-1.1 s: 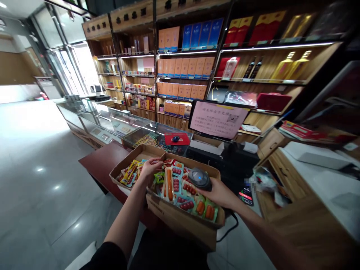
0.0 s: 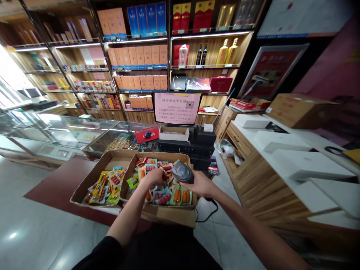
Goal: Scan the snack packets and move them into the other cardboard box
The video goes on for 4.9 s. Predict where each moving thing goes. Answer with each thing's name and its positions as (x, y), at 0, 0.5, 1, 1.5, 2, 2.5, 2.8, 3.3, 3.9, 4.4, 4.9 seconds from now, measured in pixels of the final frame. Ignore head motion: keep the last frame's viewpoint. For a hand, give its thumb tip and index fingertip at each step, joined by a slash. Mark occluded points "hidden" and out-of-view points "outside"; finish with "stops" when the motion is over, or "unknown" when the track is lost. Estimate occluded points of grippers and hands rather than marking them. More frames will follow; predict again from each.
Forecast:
handheld barcode scanner: (182, 173) (181, 172) (180, 173) (179, 174) (173, 172) (175, 171) (181, 171) (181, 173) (181, 173) (181, 173) (175, 173)
small yellow snack packet: (165, 177) (157, 159) (161, 160) (160, 160) (114, 160) hidden hidden hidden hidden hidden hidden
small yellow snack packet: hidden hidden hidden hidden hidden hidden hidden hidden (161, 161) (161, 163) (150, 161)
left hand: (164, 184)/(164, 180) (159, 152)/(163, 158) (163, 159)/(157, 159) (162, 158)/(158, 158) (115, 160)/(113, 160) (143, 162)/(141, 160) (166, 167)/(162, 163) (169, 183)/(164, 167) (160, 161)/(157, 161) (162, 162)/(159, 161) (150, 160)/(148, 159)
right hand: (181, 183)/(180, 176) (179, 184)/(179, 177) (179, 185)/(177, 176) (178, 186)/(175, 176) (171, 182)/(171, 175) (173, 181)/(173, 172) (181, 183)/(181, 176) (179, 183)/(179, 175) (178, 184)/(179, 177) (179, 184)/(180, 178) (173, 183)/(173, 175)

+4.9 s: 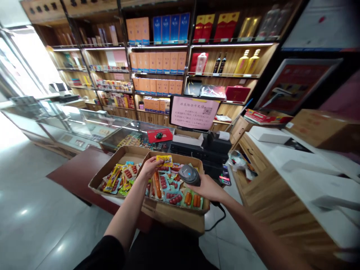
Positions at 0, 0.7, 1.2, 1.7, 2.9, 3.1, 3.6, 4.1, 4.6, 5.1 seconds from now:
handheld barcode scanner: (190, 175) (184, 171) (203, 176) (202, 178) (199, 174) (197, 174) (192, 167) (208, 170) (215, 178) (196, 171)
red snack packet: hidden hidden (179, 169) (178, 161) (179, 157) (170, 156) (112, 170) stops
small green snack packet: hidden hidden hidden hidden hidden hidden hidden hidden (194, 174) (181, 154)
left hand: (165, 160)/(162, 159) (149, 159)/(147, 157) (180, 173)/(180, 167) (180, 164)/(181, 163) (176, 157)/(173, 156) (166, 156)/(164, 155) (123, 158)/(121, 158) (180, 163)/(178, 159) (191, 176)/(196, 176) (183, 153)/(181, 153)
right hand: (188, 185)/(187, 177) (183, 181)/(183, 174) (200, 185)/(199, 178) (198, 188)/(197, 179) (196, 183)/(195, 176) (194, 184)/(193, 176) (189, 176)/(188, 170) (202, 177)/(202, 173) (207, 183)/(209, 183) (187, 176)/(189, 172)

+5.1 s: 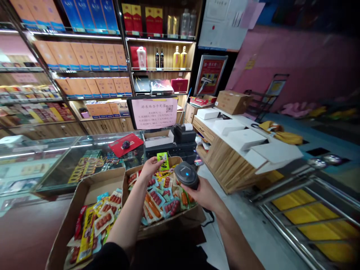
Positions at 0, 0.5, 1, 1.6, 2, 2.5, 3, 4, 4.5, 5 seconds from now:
handheld barcode scanner: (186, 175) (180, 175) (181, 174) (179, 170) (180, 171) (178, 171) (176, 174) (175, 176) (170, 172) (173, 171)
small green snack packet: (163, 161) (162, 161) (145, 165) (113, 222) hidden hidden hidden hidden hidden hidden
blue sausage snack packet: hidden hidden hidden hidden (151, 181) (149, 176) (154, 163) (148, 163) (91, 197) (99, 214)
left hand: (166, 161)/(163, 160) (164, 164)/(163, 160) (146, 167)/(144, 164) (103, 189)/(100, 187) (150, 187)/(154, 179) (150, 177)/(150, 177) (156, 162)/(152, 163) (151, 163)/(148, 162) (86, 202)/(85, 199) (137, 177)/(135, 174)
right hand: (182, 185)/(180, 178) (177, 185)/(176, 174) (177, 183)/(177, 177) (175, 181)/(180, 182) (176, 181)/(177, 175) (175, 181)/(174, 175) (175, 184)/(172, 176) (173, 187)/(171, 179) (167, 182)/(171, 184) (171, 181)/(171, 176)

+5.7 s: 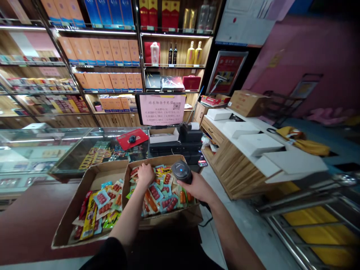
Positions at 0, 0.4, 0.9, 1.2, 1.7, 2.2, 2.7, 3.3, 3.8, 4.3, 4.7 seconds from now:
handheld barcode scanner: (181, 172) (181, 172) (181, 173) (178, 176) (178, 180) (176, 173) (177, 169) (192, 175) (200, 181) (191, 172) (179, 175)
small green snack packet: hidden hidden (150, 164) (158, 162) (161, 161) (125, 167) hidden hidden hidden hidden hidden
long yellow snack packet: hidden hidden hidden hidden hidden hidden hidden hidden (172, 167) (160, 159) (151, 164)
left hand: (154, 171)/(150, 168) (158, 180)/(154, 172) (155, 167)/(154, 166) (160, 164)/(157, 160) (161, 161)/(157, 158) (125, 167)/(120, 166) (104, 175)/(101, 175) (172, 168)/(172, 164) (166, 169)/(167, 168) (159, 163)/(157, 160) (145, 163)/(142, 164)
right hand: (178, 181)/(180, 175) (177, 182)/(178, 175) (177, 184)/(177, 176) (175, 187)/(174, 177) (175, 191)/(174, 181) (173, 184)/(173, 177) (174, 179)/(176, 175) (189, 185)/(189, 179) (197, 190)/(196, 186) (187, 182)/(186, 175) (176, 186)/(175, 178)

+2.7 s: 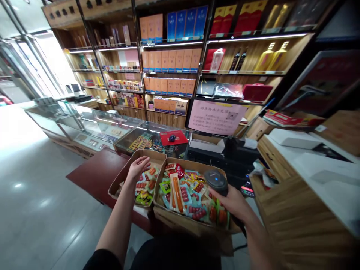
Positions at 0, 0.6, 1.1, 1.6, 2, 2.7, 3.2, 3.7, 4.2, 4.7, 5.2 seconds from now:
handheld barcode scanner: (216, 181) (234, 195) (244, 206) (235, 191) (218, 188) (212, 187) (203, 178) (216, 181) (240, 202) (235, 198) (223, 194)
long yellow snack packet: hidden hidden (206, 178) (198, 165) (188, 166) (184, 165) (134, 169) (137, 172) (139, 175) stops
left hand: (151, 159)/(148, 158) (209, 178)/(209, 174) (201, 178)/(202, 177) (197, 167)/(195, 164) (185, 162)/(181, 162) (180, 162)/(176, 161) (134, 157)/(133, 158) (166, 159)/(164, 160) (197, 182)/(196, 177) (189, 179)/(188, 176) (199, 171)/(197, 169)
right hand: (211, 189)/(213, 187) (228, 203)/(229, 197) (237, 213)/(237, 209) (227, 198)/(227, 191) (213, 197)/(212, 189) (206, 195)/(207, 187) (198, 185)/(199, 181) (210, 189)/(211, 185) (234, 209)/(234, 206) (229, 207)/(229, 199) (219, 203)/(219, 195)

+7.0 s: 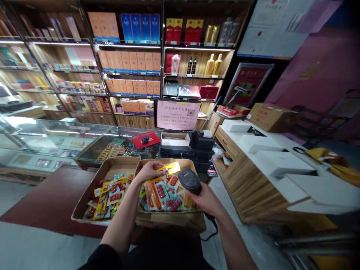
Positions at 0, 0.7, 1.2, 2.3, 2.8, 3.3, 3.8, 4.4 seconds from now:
handheld barcode scanner: (190, 180) (179, 173) (201, 182) (197, 184) (174, 181) (166, 182) (166, 180) (171, 176)
long yellow snack packet: (167, 169) (137, 172) (115, 175) (115, 175) (115, 175) (115, 175) hidden hidden
small yellow snack packet: hidden hidden hidden (173, 164) (158, 163) (149, 164) (135, 165) hidden
left hand: (167, 173)/(164, 169) (122, 172)/(119, 168) (170, 173)/(169, 168) (173, 163)/(172, 164) (159, 163)/(156, 165) (152, 165)/(149, 162) (137, 165)/(134, 163) (134, 168)/(131, 166)
right hand: (185, 190)/(184, 184) (175, 181)/(177, 177) (195, 190)/(196, 187) (193, 192)/(193, 185) (171, 192)/(171, 188) (163, 193)/(163, 188) (164, 191)/(164, 185) (168, 186)/(169, 179)

